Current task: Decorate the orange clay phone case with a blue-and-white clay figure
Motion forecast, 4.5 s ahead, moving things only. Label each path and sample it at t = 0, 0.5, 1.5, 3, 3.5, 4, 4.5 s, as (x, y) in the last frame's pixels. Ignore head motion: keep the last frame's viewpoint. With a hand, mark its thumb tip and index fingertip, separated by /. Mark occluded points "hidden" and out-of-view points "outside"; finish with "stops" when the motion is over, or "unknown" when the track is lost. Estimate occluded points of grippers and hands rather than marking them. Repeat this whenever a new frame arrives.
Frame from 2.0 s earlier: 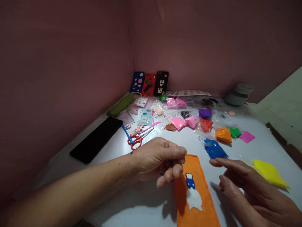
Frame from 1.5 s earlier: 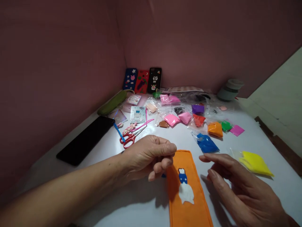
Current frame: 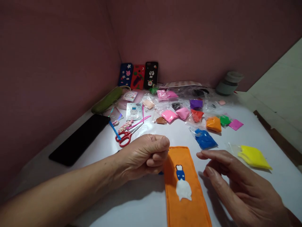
tiny brown clay strip: hidden hidden hidden (171, 152) (174, 152) (177, 151) (178, 154)
left hand: (172, 142)/(156, 153) (173, 145)/(159, 157) (172, 149)/(165, 158) (175, 142)/(172, 159) (173, 139)/(181, 159) (172, 141)/(180, 159) (173, 145)/(181, 159)
right hand: (208, 170)/(201, 155) (208, 169)/(202, 156) (207, 170)/(199, 156) (209, 161)/(202, 151) (194, 158)/(186, 155) (194, 159)/(187, 159) (194, 163)/(186, 160)

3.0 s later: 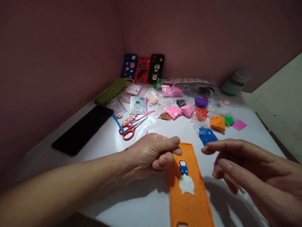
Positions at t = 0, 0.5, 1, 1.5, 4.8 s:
tiny brown clay strip: (179, 148) (182, 148) (185, 147) (186, 150) (158, 157)
left hand: (184, 138)/(179, 155) (180, 135)/(187, 155) (179, 136)/(187, 155) (179, 141)/(188, 155) (154, 152)/(154, 156)
right hand: (217, 159)/(210, 148) (201, 155)/(193, 151) (201, 156)/(194, 156) (200, 160)/(192, 156) (213, 212)/(218, 213)

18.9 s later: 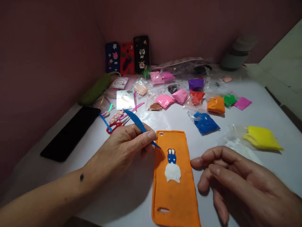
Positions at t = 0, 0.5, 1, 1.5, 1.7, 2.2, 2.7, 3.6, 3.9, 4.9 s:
blue plastic sculpting knife: (143, 129) (136, 124) (130, 122) (126, 119) (134, 140) (137, 154) (142, 158) (146, 165) (146, 164) (146, 162)
left hand: (156, 132)/(152, 145) (150, 127)/(148, 138) (144, 121)/(144, 129) (146, 126)/(144, 138) (157, 148)/(159, 150) (161, 154)/(167, 161) (162, 156)/(171, 164) (162, 159)/(169, 167) (162, 156)/(171, 165) (162, 156)/(173, 167)
right hand: (206, 159)/(197, 163) (194, 156)/(188, 155) (171, 148)/(176, 142) (180, 158)/(174, 139) (183, 163)/(171, 136) (184, 166)/(172, 138) (184, 169)/(171, 140) (183, 168)/(171, 135) stops

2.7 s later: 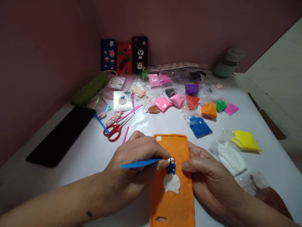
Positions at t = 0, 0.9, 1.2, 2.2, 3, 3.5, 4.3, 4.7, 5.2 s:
blue plastic sculpting knife: (144, 163) (149, 169) (149, 168) (149, 166) (149, 166) (148, 166) (140, 160) (143, 164) (145, 164)
left hand: (164, 160)/(172, 167) (164, 163)/(171, 170) (164, 161)/(172, 168) (164, 160)/(174, 170) (165, 159)/(174, 167) (163, 160)/(172, 169) (158, 157)/(164, 164) (162, 159)/(169, 167) (161, 158)/(167, 167)
right hand: (184, 172)/(172, 145) (183, 171)/(172, 140) (184, 172)/(171, 140) (184, 172)/(171, 140) (185, 172)/(173, 139) (184, 171)/(173, 138) (184, 170)/(175, 141) (183, 170)/(177, 141) (183, 169)/(174, 138)

